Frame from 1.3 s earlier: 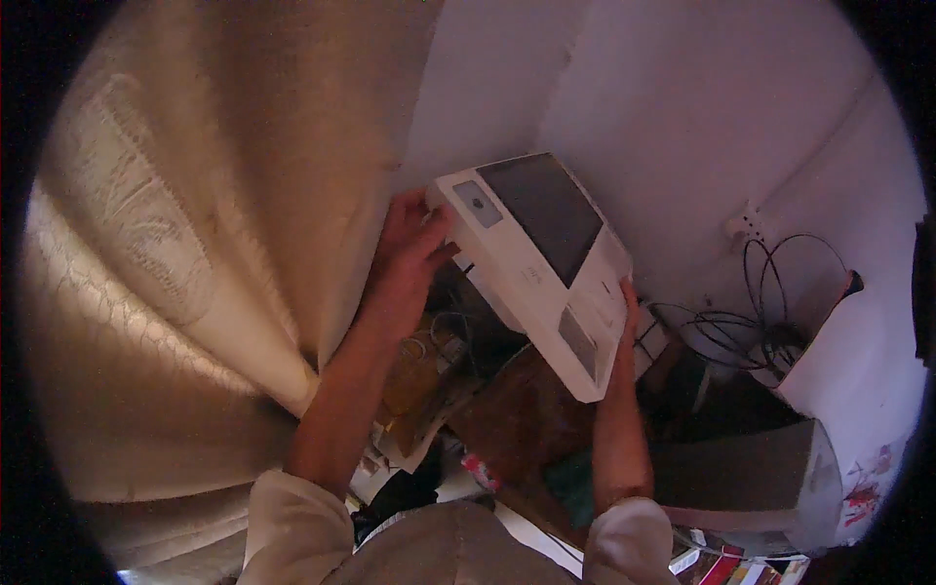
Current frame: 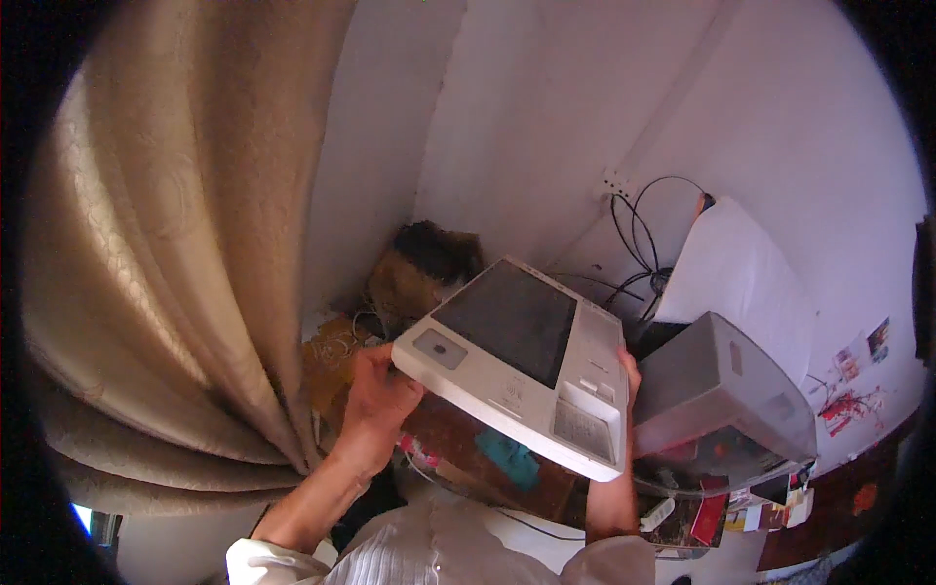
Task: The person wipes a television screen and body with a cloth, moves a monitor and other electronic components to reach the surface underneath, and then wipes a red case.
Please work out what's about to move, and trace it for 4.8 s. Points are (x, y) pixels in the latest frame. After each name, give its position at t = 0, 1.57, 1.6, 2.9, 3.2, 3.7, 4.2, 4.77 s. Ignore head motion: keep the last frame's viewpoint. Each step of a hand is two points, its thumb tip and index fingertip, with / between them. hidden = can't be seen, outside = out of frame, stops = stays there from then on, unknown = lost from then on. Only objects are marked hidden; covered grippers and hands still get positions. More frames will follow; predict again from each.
white monitor with stand: (519, 358) (561, 329) stops
black rounded device with white label: hidden (456, 246) (456, 246) (468, 237) (437, 219) (519, 213) (565, 274) (574, 309)
left hand: (422, 382)/(405, 351) (400, 364)/(409, 362) (394, 356)/(404, 356) (453, 261)/(453, 260) (443, 251)/(440, 244) (500, 242)/(502, 241) (552, 286)/(555, 283) (558, 313)/(566, 310)
right hand: (626, 349)/(601, 342) (574, 402)/(562, 395) (562, 407)/(549, 404) (435, 421)/(435, 413) (436, 426)/(436, 419) (432, 426)/(434, 417) (425, 405)/(427, 396) (420, 398)/(424, 387)

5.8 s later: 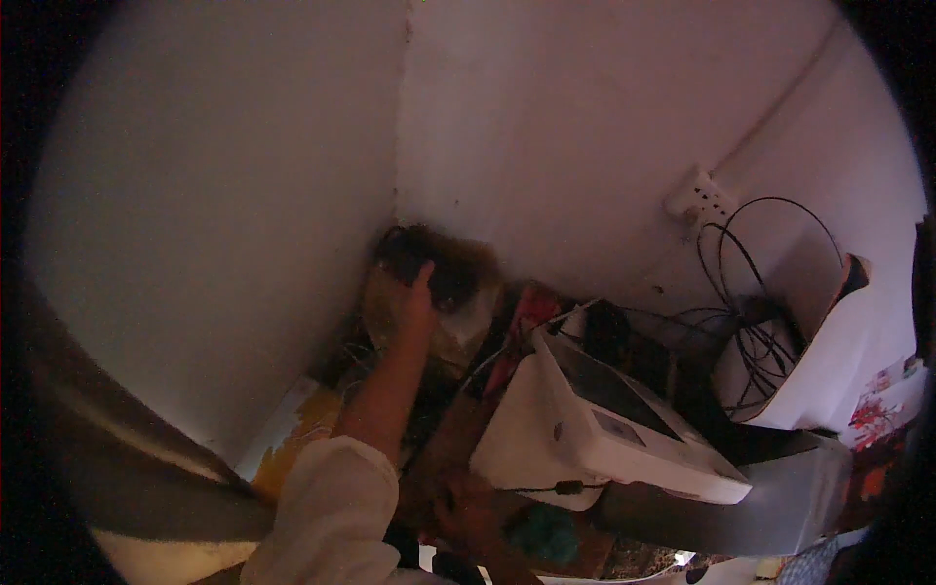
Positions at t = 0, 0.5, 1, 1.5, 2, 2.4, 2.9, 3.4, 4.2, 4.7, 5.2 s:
red and black portable video player: (427, 268) (390, 357) (416, 513) (489, 553) (517, 524) (571, 543) (534, 544) (549, 550) (526, 536) (552, 540) (529, 555)
teal cloth: (546, 532) (546, 532) (540, 516) (539, 578) (546, 577) (618, 562) (622, 574) (605, 530) (604, 541) (600, 578) (616, 532)
left hand: (434, 270)/(412, 258) (365, 394)/(366, 345) (386, 539)/(385, 509) (486, 580)/(475, 540) (515, 564)/(484, 548) outside/(582, 583) (531, 580)/(532, 541) outside/(532, 544) (513, 574)/(512, 535) outside/(527, 562) outside/(495, 569)
right hand: (435, 500)/(441, 478) (454, 508)/(460, 486) (523, 520)/(543, 498) (527, 575)/(535, 549) (560, 562)/(552, 541) (609, 552)/(574, 532) (604, 570)/(609, 543) (572, 535)/(598, 503) (608, 534)/(596, 510) (597, 564)/(564, 537) (608, 525)/(600, 503)

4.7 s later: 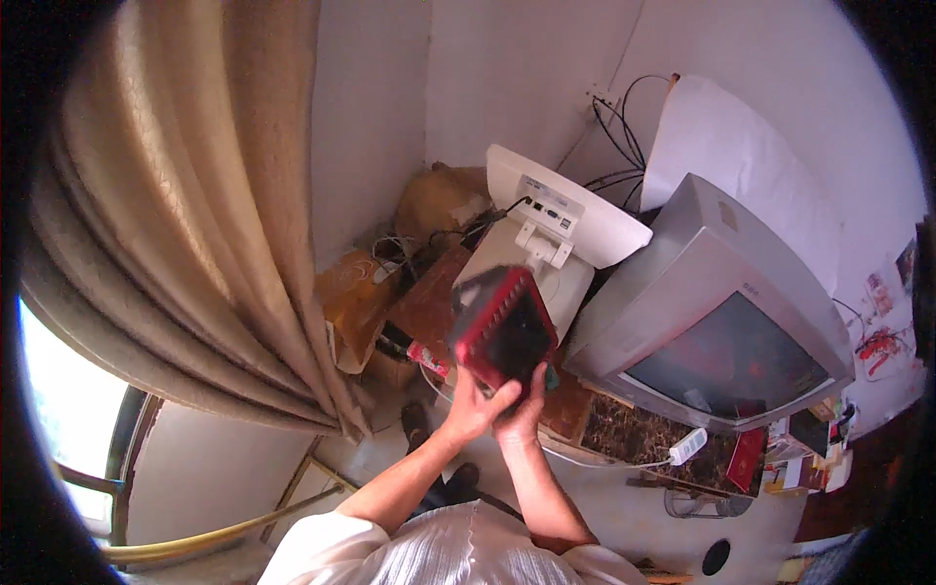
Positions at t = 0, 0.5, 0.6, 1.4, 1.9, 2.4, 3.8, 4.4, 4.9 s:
red and black portable video player: (506, 331) (492, 367) (497, 361) (488, 361) (506, 341) (508, 372) (495, 357) (498, 359) (515, 358)
teal cloth: (551, 377) (570, 348) (579, 339) (535, 294) (523, 363) (539, 326) (449, 358) (448, 370) (476, 364)
left hand: (519, 389)/(480, 332) (448, 375)/(457, 359) (449, 372)/(463, 360) (462, 379)/(463, 360) (491, 392)/(479, 345) (493, 414)/(498, 374) (445, 373)/(435, 357) (455, 381)/(428, 356) (477, 371)/(446, 356)
right hand: (549, 366)/(521, 344) (562, 342)/(559, 336) (581, 341)/(568, 337) (521, 324)/(533, 294) (510, 379)/(520, 350) (532, 343)/(540, 331) (458, 387)/(466, 358) (512, 371)/(500, 376) (522, 360)/(499, 367)

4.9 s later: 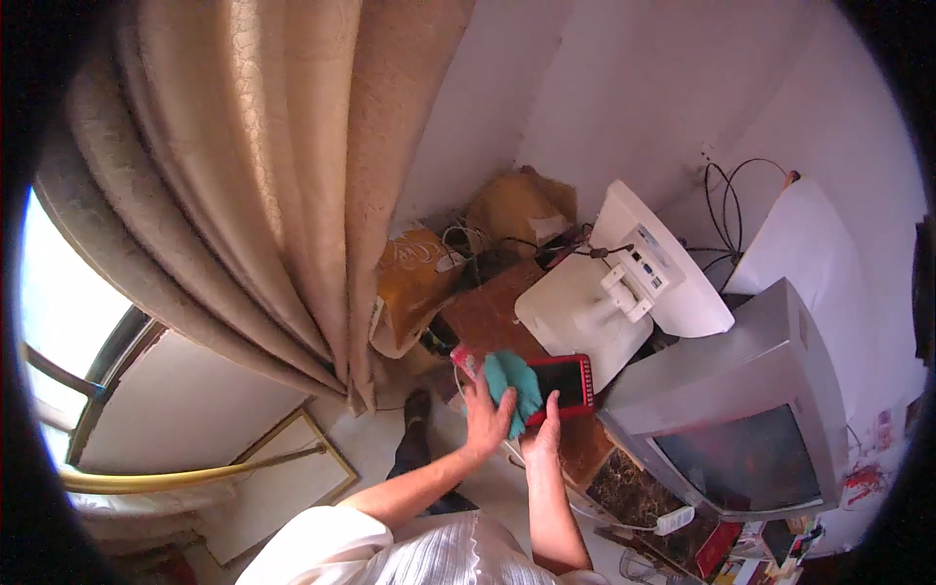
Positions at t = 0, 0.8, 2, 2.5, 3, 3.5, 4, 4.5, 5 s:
red and black portable video player: (548, 388) (559, 414) (570, 397) (576, 394) (539, 417) (544, 396) (551, 423) (558, 446) (537, 446)
teal cloth: (510, 383) (565, 416) (496, 412) (474, 386) (519, 366) (469, 332) (569, 402) (462, 362) (471, 429)
left hand: (510, 392)/(483, 366) (544, 393)/(549, 380) (522, 430)/(520, 409) (476, 380)/(485, 373) (530, 391)/(534, 381) (477, 348)/(488, 351) (544, 420)/(557, 392) (449, 348)/(474, 348) (466, 432)/(473, 431)
right hand: (557, 392)/(528, 390) (569, 415)/(548, 392) (591, 401)/(561, 378) (576, 407)/(563, 394) (555, 426)/(555, 400) (536, 425)/(577, 400) (531, 425)/(562, 393) (564, 450)/(579, 436) (559, 452)/(546, 440)

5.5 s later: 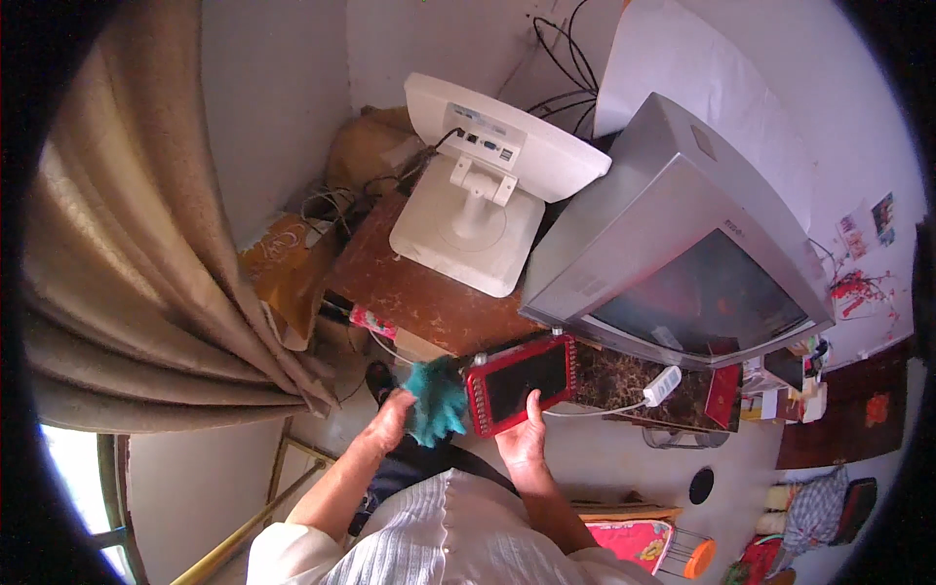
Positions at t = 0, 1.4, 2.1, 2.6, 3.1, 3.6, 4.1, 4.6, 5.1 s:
red and black portable video player: (521, 382) (472, 320) (450, 316) stops
teal cloth: (434, 401) (321, 396) (308, 339) (240, 364) (276, 326) (213, 384) (298, 390) (256, 409) (201, 433)
yellow cardboard box: (285, 273) (285, 273) (285, 273) (294, 246) (292, 248) (258, 262) (271, 198) (288, 200) (239, 313)
beige curtain: (135, 249) (135, 249) (113, 227) (126, 246) (117, 255) (111, 313) (64, 255) stops
left hand: (417, 391)/(433, 391) (318, 357)/(313, 344) (292, 298)/(280, 306) (211, 352)/(188, 345) (242, 296)/(226, 294) (177, 346)/(169, 349) (291, 338)/(249, 321) (251, 352)/(232, 323) (195, 355)/(199, 353)
right hand: (540, 393)/(519, 375) (471, 343)/(462, 343) (350, 327)/(351, 328) (287, 316)/(292, 279) (309, 303)/(309, 265) (297, 254)/(301, 242) (320, 224)/(316, 212) (370, 247)/(344, 257) (304, 316)/(376, 266)

